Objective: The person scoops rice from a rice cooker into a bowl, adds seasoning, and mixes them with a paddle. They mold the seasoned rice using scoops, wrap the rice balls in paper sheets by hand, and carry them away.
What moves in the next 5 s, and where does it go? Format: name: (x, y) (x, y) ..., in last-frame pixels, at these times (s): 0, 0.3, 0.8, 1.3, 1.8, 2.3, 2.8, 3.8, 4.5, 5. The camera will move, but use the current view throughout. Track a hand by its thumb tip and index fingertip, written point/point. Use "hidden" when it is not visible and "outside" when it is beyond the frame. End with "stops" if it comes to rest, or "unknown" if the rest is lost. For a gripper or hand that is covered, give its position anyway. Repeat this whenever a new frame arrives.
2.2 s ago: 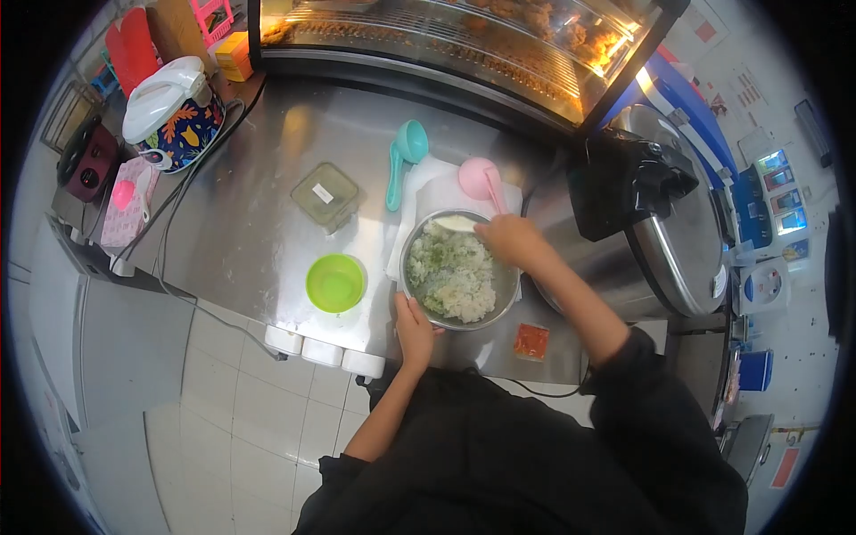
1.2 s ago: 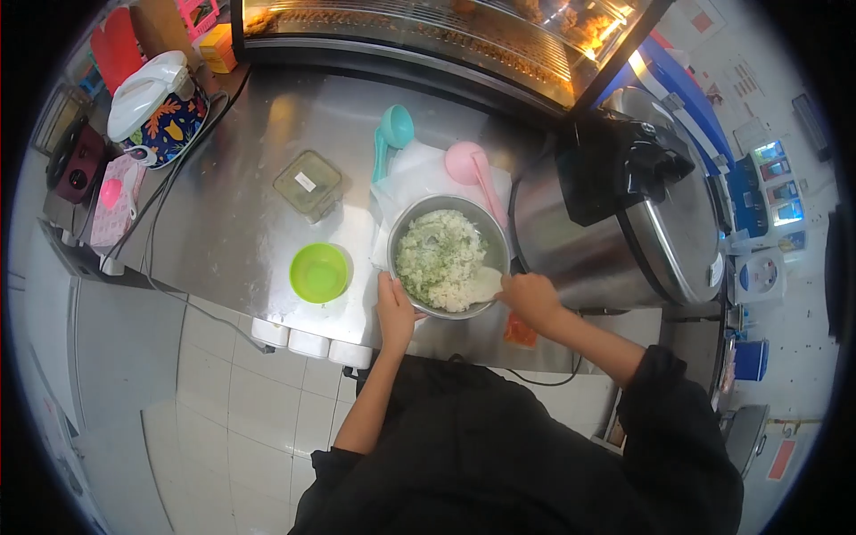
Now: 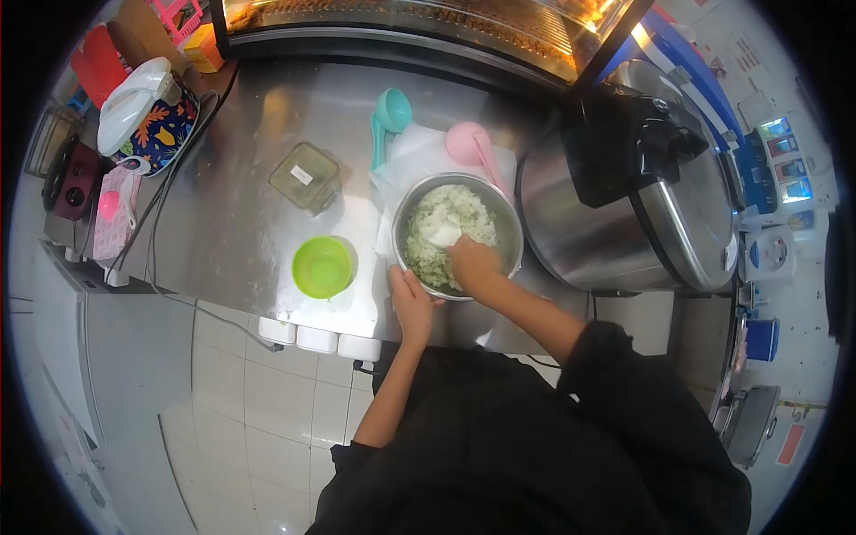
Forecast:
white rice paddle: (449, 239) (459, 244) (445, 257) (450, 232) (475, 276) (487, 228) (456, 236) (457, 240) (513, 263) (461, 269)
left hand: (410, 272)/(415, 272) (413, 272)/(415, 272) (408, 268)/(411, 270) (414, 268)/(415, 268) (427, 264)/(428, 264) (419, 274)/(418, 272) (419, 273)/(420, 275) (419, 268)/(421, 270) (417, 268)/(419, 269) (412, 270)/(416, 264)
right hand: (450, 256)/(464, 256) (466, 259)/(474, 256) (446, 263)/(458, 264) (454, 242)/(469, 243) (478, 287)/(491, 284) (496, 227)/(497, 246) (455, 250)/(467, 253) (461, 257)/(468, 259) (525, 279)/(530, 277) (471, 273)/(479, 286)

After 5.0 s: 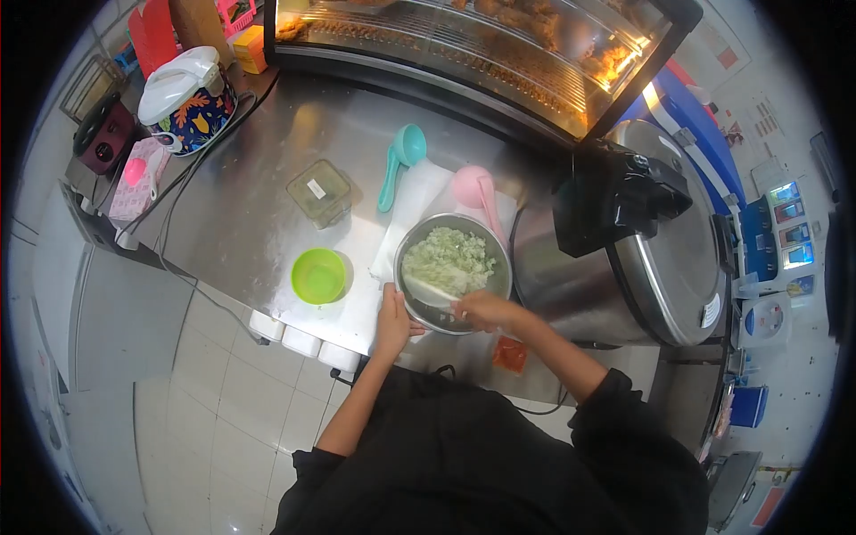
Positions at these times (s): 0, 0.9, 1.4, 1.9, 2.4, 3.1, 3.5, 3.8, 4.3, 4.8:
white rice paddle: (444, 300) (463, 311) (482, 311) (458, 278) (473, 273) (432, 298) (456, 256) (467, 300) (496, 266) (459, 280)
right hand: (453, 304)/(459, 318) (467, 315)/(479, 316) (491, 322)/(504, 316) (465, 278)/(477, 293) (471, 286)/(489, 289) (433, 308)/(444, 319) (452, 264)/(461, 273) (477, 311)/(489, 314) (499, 278)/(510, 276) (482, 307)/(480, 290)

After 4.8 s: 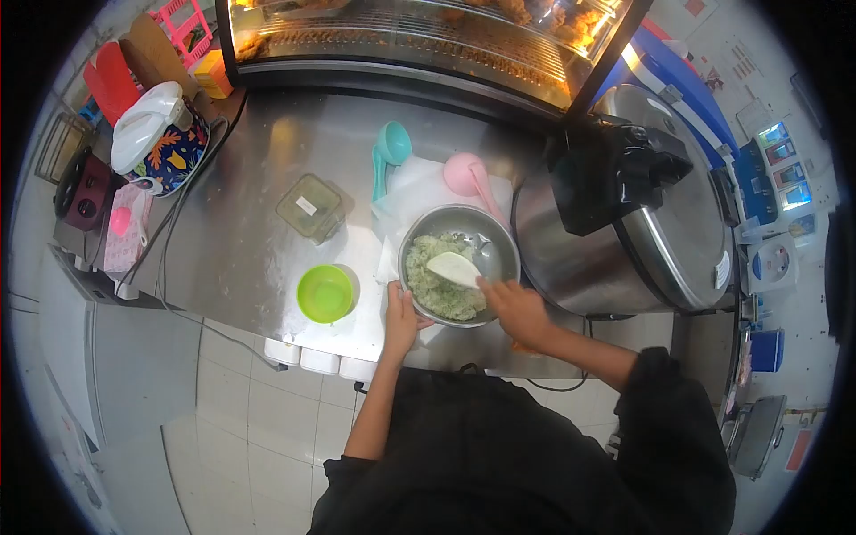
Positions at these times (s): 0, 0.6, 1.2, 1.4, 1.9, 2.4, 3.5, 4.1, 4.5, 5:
white rice paddle: (468, 276) (451, 266) (468, 234) (450, 290) (473, 233) (464, 259) (457, 293) (472, 280) (489, 249) (486, 274)
left hand: (408, 292)/(410, 285) (412, 293)/(413, 287) (411, 290)/(411, 284) (412, 288)/(411, 285) (409, 287)/(411, 281) (410, 283)/(410, 279) (414, 314)/(419, 312) (422, 314)/(420, 307) stops
right hand: (495, 299)/(490, 282) (452, 278)/(463, 274) (471, 244)/(484, 254) (455, 293)/(465, 296) (477, 242)/(491, 257) (471, 268)/(485, 266) (469, 300)/(475, 300) (475, 292)/(485, 298) (490, 267)/(497, 276) (487, 294)/(491, 293)

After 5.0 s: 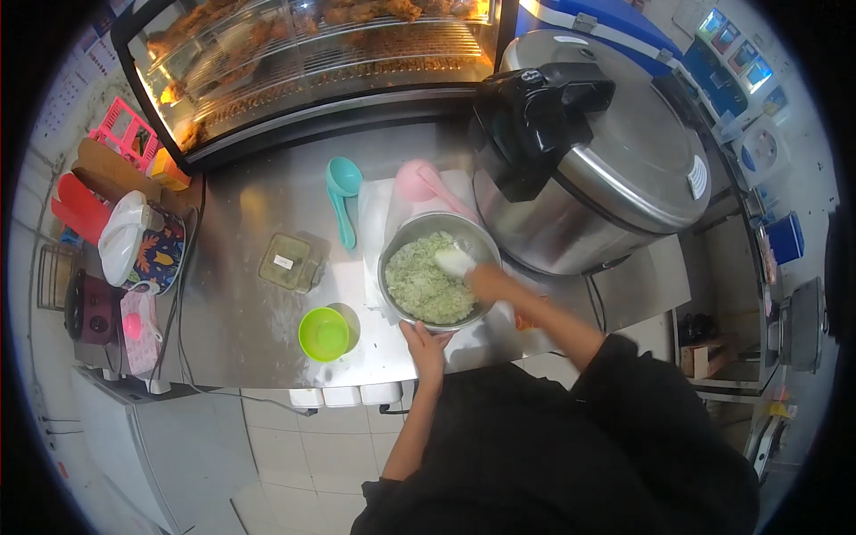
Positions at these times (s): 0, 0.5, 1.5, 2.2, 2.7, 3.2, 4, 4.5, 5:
steel mixing bowl: (439, 272) (438, 271) (437, 274) (440, 275) (444, 296) (440, 301) (431, 308) (413, 321) (414, 321)
white rice paddle: (463, 267) (457, 295) (460, 252) (406, 272) (458, 257) (417, 296) (443, 297) (410, 314) (410, 314)
left hand: (419, 323)/(416, 319) (417, 321)/(409, 315) (409, 321)/(410, 319) (401, 317)/(399, 310) (396, 327)/(395, 322) (393, 329)/(394, 331) (393, 350)/(394, 350) (386, 373)/(386, 372) (376, 371)/(376, 370)
right hand: (469, 286)/(475, 284) (461, 301)/(469, 309) (476, 251)/(485, 275) (420, 282)/(434, 278) (472, 257)/(478, 249) (461, 295)/(441, 289) (462, 300)/(479, 295) (345, 219)/(346, 207) (339, 196)/(349, 165)

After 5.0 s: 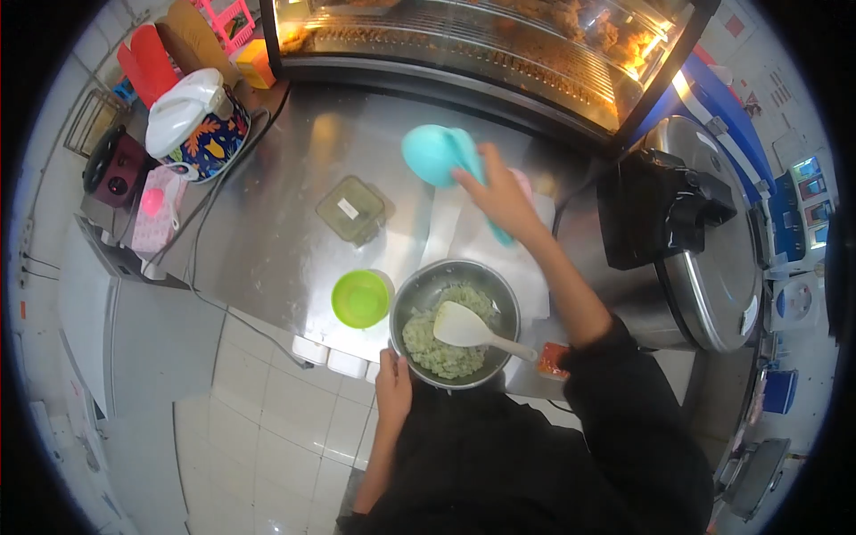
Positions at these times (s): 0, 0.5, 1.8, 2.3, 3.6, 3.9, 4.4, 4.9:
white rice paddle: (480, 333) (480, 333) (480, 333) (482, 289) (490, 334) (487, 340) (503, 322) (504, 325)
teal plastic scoop: (449, 165) (490, 343) (493, 339) (461, 350) (454, 357) (447, 351) (450, 340) (448, 338)
left hand: (400, 358)/(399, 356) (398, 344)/(400, 346) (418, 380)/(402, 369) (470, 388)/(462, 391) (465, 382)/(462, 381) (459, 386)/(454, 385) (462, 377)/(457, 380) (456, 376)/(450, 376)
right hand: (459, 179)/(478, 152) (510, 347)/(523, 345) (487, 330)/(475, 350) (497, 288)/(498, 279) (499, 357)/(517, 348) (503, 355)/(513, 349) (520, 340)/(513, 342) (520, 345)/(515, 349)

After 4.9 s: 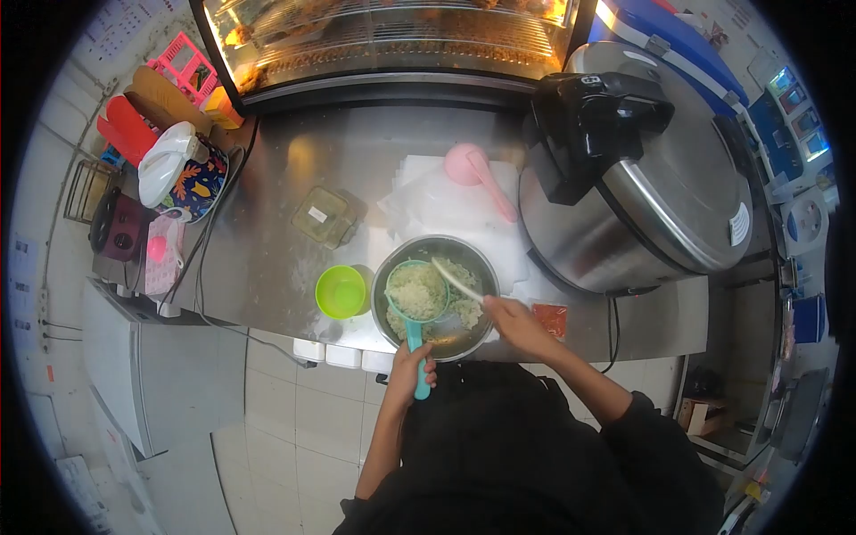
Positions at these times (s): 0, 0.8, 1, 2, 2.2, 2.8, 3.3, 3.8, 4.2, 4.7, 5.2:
steel mixing bowl: (435, 298) (435, 298) (435, 298) (435, 298) (435, 298) (435, 298) (435, 298) (435, 298) (435, 298) (435, 298) (466, 304)
white rice paddle: (467, 288) (466, 307) (465, 298) (460, 255) stops
teal plastic scoop: (417, 310) (372, 327) (426, 303) (526, 272) (526, 255) (459, 179) (443, 186) (447, 189) (444, 176) (435, 263) (465, 302)
left hand: (429, 345)/(425, 347) (392, 358)/(390, 361) (429, 342)/(429, 341) (448, 210)/(451, 169) unknown
right hand: (484, 303)/(483, 310) (476, 314)/(482, 296) (454, 262)/(429, 269) (529, 241)/(511, 248) (523, 220)/(507, 228) (454, 154)/(454, 172) (446, 190)/(447, 170) (447, 189)/(446, 170) (445, 180)/(455, 156) (441, 255)/(431, 237) (505, 206)/(499, 201)

